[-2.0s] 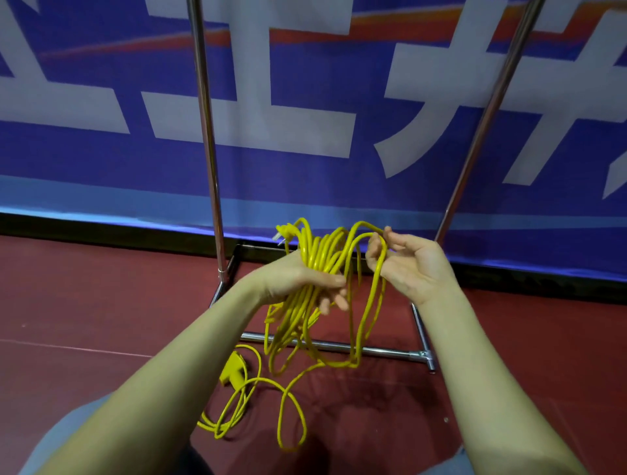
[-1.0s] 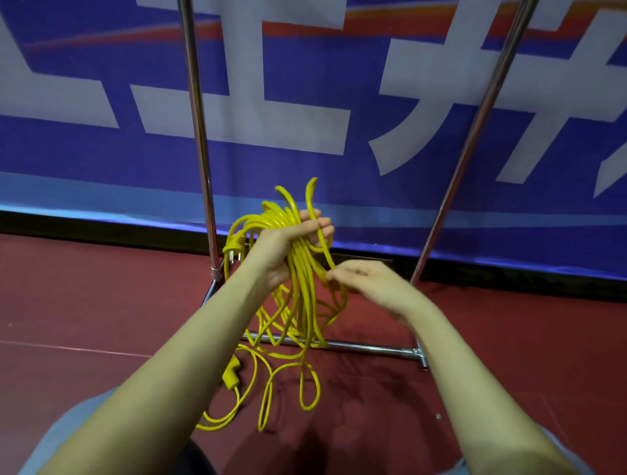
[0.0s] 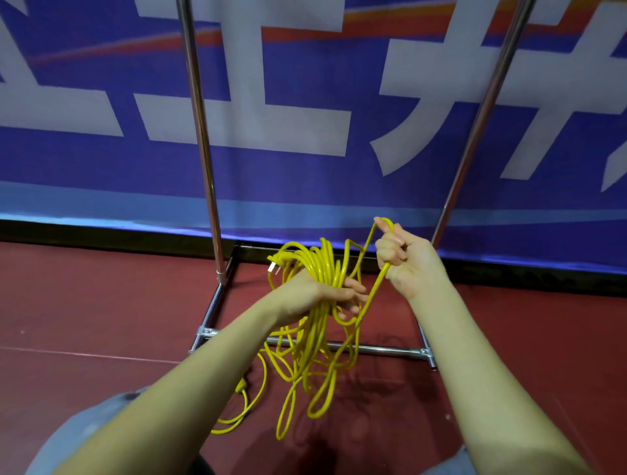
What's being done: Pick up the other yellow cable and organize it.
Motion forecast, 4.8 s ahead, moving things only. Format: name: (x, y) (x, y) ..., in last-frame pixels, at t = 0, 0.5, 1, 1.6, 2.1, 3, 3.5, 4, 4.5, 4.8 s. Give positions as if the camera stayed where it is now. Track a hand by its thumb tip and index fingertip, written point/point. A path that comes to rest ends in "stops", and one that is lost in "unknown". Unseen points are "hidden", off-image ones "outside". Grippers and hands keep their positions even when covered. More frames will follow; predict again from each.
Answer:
yellow extension cable: (315, 318) (333, 308) (295, 295) (282, 298) (316, 321) (291, 294) (296, 300) (298, 295) stops
left hand: (353, 294)/(363, 292) (364, 277)/(373, 272) (306, 226)/(316, 227) (317, 239)/(322, 247) (352, 292)/(363, 292) (293, 223)/(301, 226) (312, 240)/(315, 245) (303, 225)/(310, 229) (294, 218)/(307, 217) (295, 217)/(301, 214)
right hand: (389, 224)/(374, 219) (394, 223)/(381, 228) (366, 248)/(367, 247) (374, 278)/(366, 278) (374, 225)/(363, 222) (376, 228)/(368, 251) (331, 264)/(331, 259) (348, 268)/(330, 252) (342, 249)/(351, 272) (334, 273)/(352, 302)

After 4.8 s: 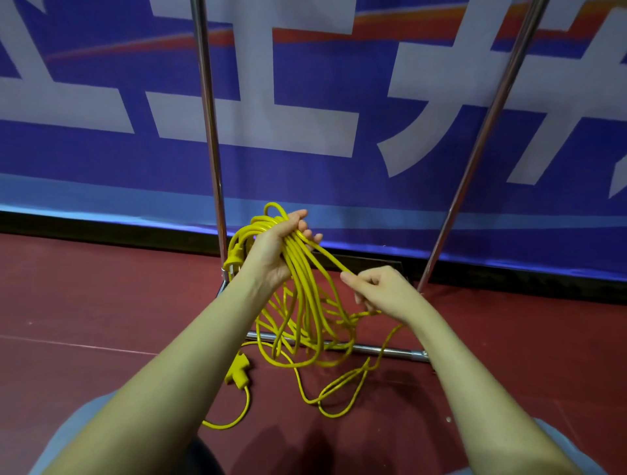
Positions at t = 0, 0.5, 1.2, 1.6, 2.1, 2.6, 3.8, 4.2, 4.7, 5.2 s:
yellow extension cable: (306, 292) (319, 295) (292, 289) (302, 289) (307, 291) (309, 293) (288, 281) (288, 286) stops
left hand: (302, 216)/(308, 213) (312, 214)/(320, 215) (289, 210)/(295, 214) (306, 216)/(314, 216) (312, 225)/(325, 218) (299, 210)/(312, 217) (280, 201)/(296, 193) (294, 221)/(292, 206) (291, 222)/(297, 218) (282, 214)/(289, 207)
right hand: (339, 272)/(357, 301) (342, 255)/(354, 285) (366, 299)/(373, 306) (333, 297)/(329, 282) (323, 274)/(323, 275) (352, 243)/(347, 251) (365, 264)/(356, 278) (367, 245)/(364, 241) (362, 248)/(366, 257) (352, 272)/(348, 277)

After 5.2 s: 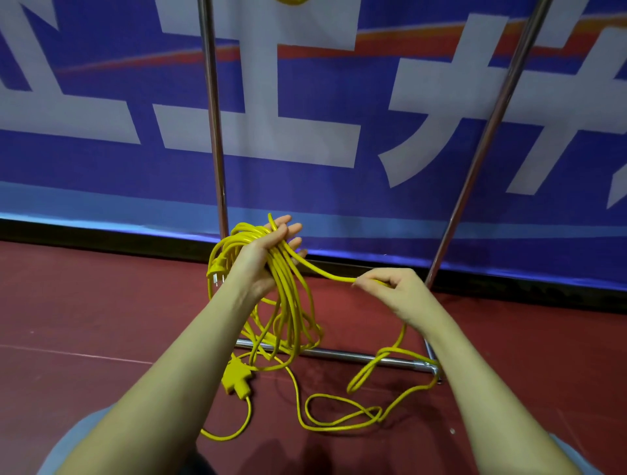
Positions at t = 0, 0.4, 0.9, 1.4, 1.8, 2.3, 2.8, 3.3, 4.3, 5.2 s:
yellow extension cable: (289, 296) (299, 289) (294, 303) (318, 318) (321, 300) (288, 300) (303, 299) (307, 295) (289, 299) (292, 297)
left hand: (287, 224)/(294, 217) (288, 214)/(290, 195) (315, 232)/(309, 253) (358, 293)/(365, 292) (347, 263)/(351, 255) (304, 242)/(300, 240) (311, 233)/(310, 232) (322, 233)/(328, 227) (289, 227)/(286, 227) (292, 224)/(289, 226)
right hand: (356, 281)/(352, 287) (349, 276)/(344, 288) (380, 263)/(379, 268) (395, 221)/(375, 227) (373, 246)/(372, 255) (361, 289)/(366, 298) (335, 289)/(330, 278) (339, 268)/(331, 277) (372, 310)/(380, 306) (348, 281)/(339, 277)

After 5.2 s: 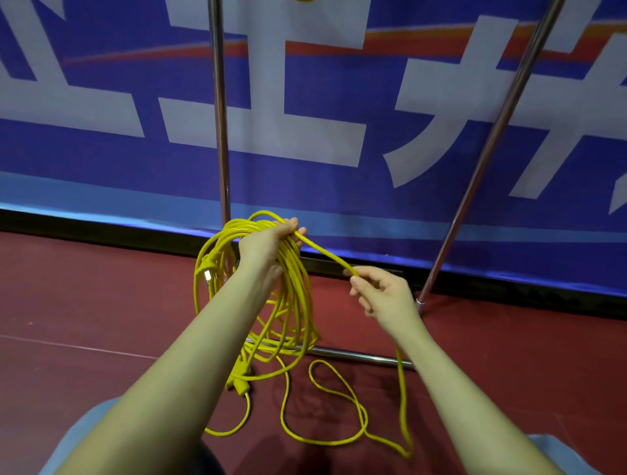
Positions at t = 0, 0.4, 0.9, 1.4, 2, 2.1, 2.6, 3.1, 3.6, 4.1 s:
yellow extension cable: (296, 294) (296, 295) (296, 301) (315, 285) (302, 287) (303, 284) (315, 297) (303, 300) (316, 305) (307, 296)
left hand: (298, 221)/(294, 223) (293, 220)/(290, 223) (292, 228)/(289, 230) (311, 213)/(312, 222) (293, 200)/(300, 211) (294, 199)/(304, 208) (321, 227)/(333, 223) (316, 241)/(327, 236) (332, 247)/(347, 249) (303, 221)/(323, 218)
right hand: (352, 279)/(343, 275) (343, 293)/(335, 296) (346, 285)/(340, 289) (345, 290)/(347, 313) (321, 291)/(315, 284) (325, 276)/(325, 287) (334, 273)/(327, 273) (360, 245)/(350, 257) (347, 253)/(357, 274) (348, 279)/(350, 287)

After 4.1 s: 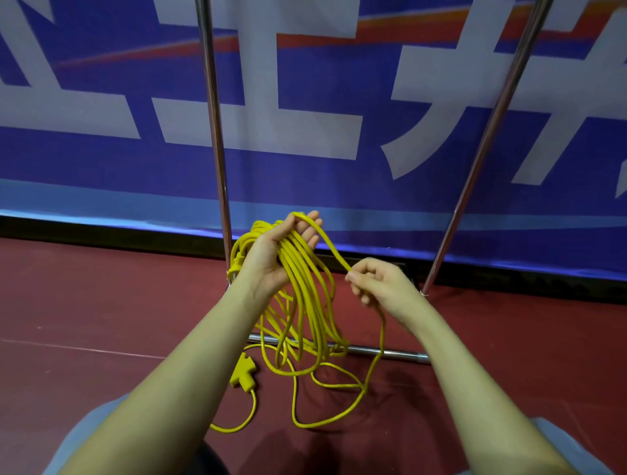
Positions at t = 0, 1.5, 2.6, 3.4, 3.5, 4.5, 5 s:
yellow extension cable: (306, 292) (301, 286) (300, 282) (301, 286) (302, 281) (290, 283) (296, 302)
left hand: (299, 217)/(319, 213) (295, 209)/(303, 207) (277, 197)/(275, 198) (291, 204)/(293, 204) (287, 202)/(290, 201) (277, 194)/(281, 203) (336, 263)/(332, 277)
right hand: (347, 273)/(348, 281) (330, 294)/(314, 276) (329, 293)/(335, 311) (332, 269)/(324, 273) (335, 269)/(330, 279) (351, 293)/(358, 314) (385, 257)/(388, 260)

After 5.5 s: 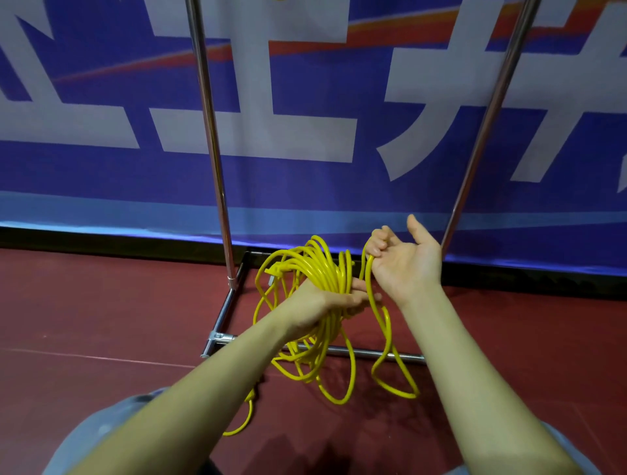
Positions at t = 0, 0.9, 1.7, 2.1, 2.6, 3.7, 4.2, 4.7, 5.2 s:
yellow extension cable: (325, 323) (284, 298) (296, 181) outside outside (336, 42) (315, 59) (284, 165) (311, 227)
left hand: (365, 300)/(374, 293) (291, 227)/(298, 224) (294, 49)/(303, 41) outside outside outside outside (352, 38)/(346, 51) (360, 188)/(371, 185)
right hand: (399, 217)/(386, 229) (393, 251)/(383, 253) (482, 81)/(475, 74) outside outside outside (429, 139)/(426, 188) (431, 140)/(433, 138) (395, 82)/(406, 75)

